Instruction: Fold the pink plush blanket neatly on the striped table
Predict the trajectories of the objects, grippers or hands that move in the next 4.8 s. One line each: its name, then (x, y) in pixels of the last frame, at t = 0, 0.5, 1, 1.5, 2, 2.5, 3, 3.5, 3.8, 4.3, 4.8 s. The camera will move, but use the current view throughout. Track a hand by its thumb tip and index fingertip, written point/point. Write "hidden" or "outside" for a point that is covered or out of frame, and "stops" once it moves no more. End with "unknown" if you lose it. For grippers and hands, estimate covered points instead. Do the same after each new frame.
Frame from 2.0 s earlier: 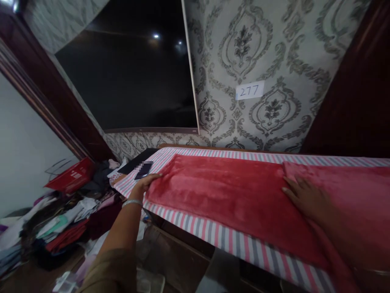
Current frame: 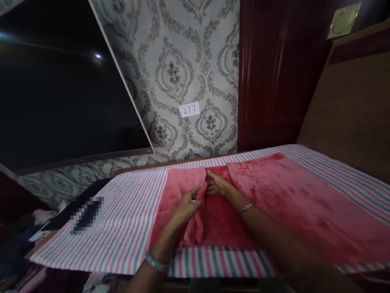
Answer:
left hand: (203, 200)/(203, 185) (215, 205)/(216, 189) (220, 209)/(219, 190) (231, 230)/(225, 205) (222, 226)/(222, 229) (230, 225)/(233, 229) (230, 229)/(230, 208) (232, 229)/(229, 206) (237, 247)/(234, 219) (192, 217)/(189, 200) (194, 217)/(188, 199)
right hand: (204, 173)/(201, 179) (210, 176)/(211, 166) unknown

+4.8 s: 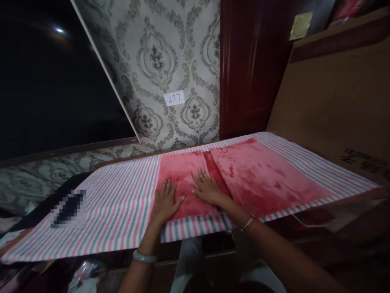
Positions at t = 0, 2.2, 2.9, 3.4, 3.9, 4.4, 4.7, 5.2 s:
pink plush blanket: (229, 179) (223, 178) (227, 177) (221, 183) (218, 185) (216, 187) (216, 187) (223, 180)
left hand: (182, 196)/(176, 182) (221, 147)/(214, 143) unknown
right hand: (192, 192)/(193, 178) (255, 197)/(240, 181) (252, 188)/(244, 181) (264, 164)/(266, 155) (255, 142)/(259, 145) (262, 145)/(265, 147) (279, 156)/(282, 159) (263, 176)/(258, 171)

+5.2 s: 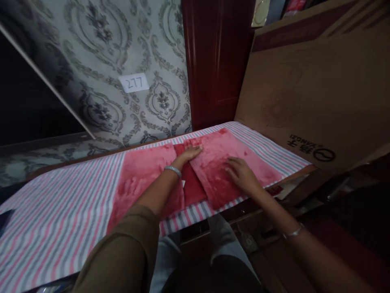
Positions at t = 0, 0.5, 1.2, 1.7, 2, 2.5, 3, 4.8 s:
pink plush blanket: (192, 175) (193, 172) (192, 177) (196, 176) (194, 177) (196, 176) (194, 173) (194, 166)
left hand: (202, 149)/(199, 148) (165, 161)/(167, 155) (165, 146)/(166, 147) (171, 145)/(172, 146) (174, 145)/(174, 140) (179, 148)/(176, 143) (196, 161)/(196, 152) unknown
right hand: (227, 167)/(223, 163) (179, 203)/(178, 190) (174, 202)/(170, 193) (187, 204)/(180, 192) (178, 197)/(172, 178) (179, 203)/(172, 186) (252, 179)/(251, 167) (150, 181)/(143, 155)

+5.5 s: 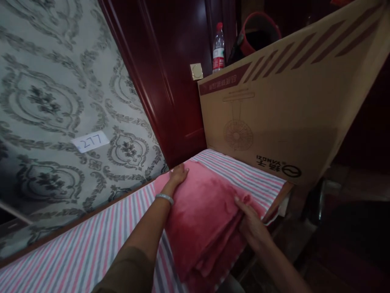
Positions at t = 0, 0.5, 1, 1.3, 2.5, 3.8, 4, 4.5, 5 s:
pink plush blanket: (204, 216) (208, 210) (212, 212) (212, 212) (203, 207) (97, 269) (124, 284) outside (121, 287)
left hand: (187, 169)/(185, 165) (193, 158)/(191, 161) (202, 161)/(199, 163) (205, 162)/(203, 161) unknown
right hand: (232, 197)/(227, 197) (239, 199)/(238, 194) (248, 193)/(246, 187) (246, 194)/(243, 191) (241, 199)/(241, 187) (175, 246)/(159, 245) (196, 279)/(180, 273) (124, 270)/(122, 238) (129, 277)/(126, 251)

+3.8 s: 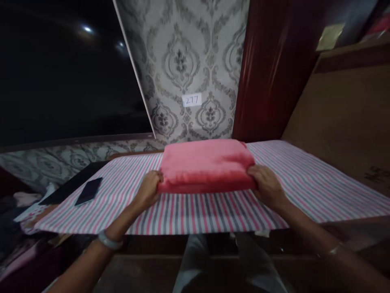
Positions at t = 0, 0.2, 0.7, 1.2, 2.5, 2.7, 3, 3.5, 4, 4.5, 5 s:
pink plush blanket: (207, 165) (207, 185) (205, 185) (202, 186) (202, 189) (202, 189) (204, 188) (204, 187) (203, 186) (205, 185) (205, 183)
left hand: (160, 186)/(163, 182) (162, 214)/(169, 209) (186, 175)/(184, 162) (196, 188)/(195, 175) (221, 164)/(221, 158) (221, 165)/(221, 159) (220, 165)/(221, 158) (221, 166)/(221, 157) (222, 165)/(222, 157) (229, 164)/(241, 161) (223, 162)/(229, 160)
right hand: (254, 180)/(246, 173) (253, 210)/(243, 200) (214, 176)/(213, 161) (209, 184)/(207, 171) (232, 158)/(228, 155) (229, 156)/(226, 156) (233, 151)/(230, 156) (231, 153)/(233, 159) (233, 153)/(237, 160) (234, 156)/(234, 157) (233, 157)/(236, 160)

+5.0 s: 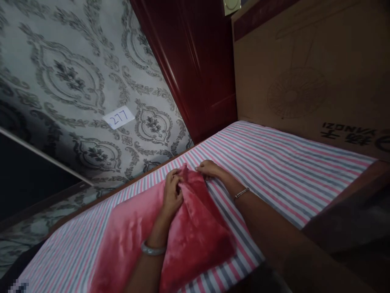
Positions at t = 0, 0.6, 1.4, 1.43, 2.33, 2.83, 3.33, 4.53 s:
pink plush blanket: (165, 232) (165, 235) (165, 234) (165, 234) (175, 233) (165, 237) (166, 236) (162, 242)
left hand: (180, 189)/(185, 183) (179, 185)/(180, 183) (187, 184)/(195, 181) (188, 184)/(195, 181) (139, 209)/(139, 203) (155, 292)/(158, 260) outside/(97, 292) (94, 287)/(102, 270)
right hand: (194, 170)/(198, 173) (193, 168)/(190, 163) (188, 166)/(193, 173) (187, 166)/(193, 174) (189, 170)/(194, 176) (191, 172)/(191, 168) (199, 182)/(198, 179) (201, 193)/(200, 189)

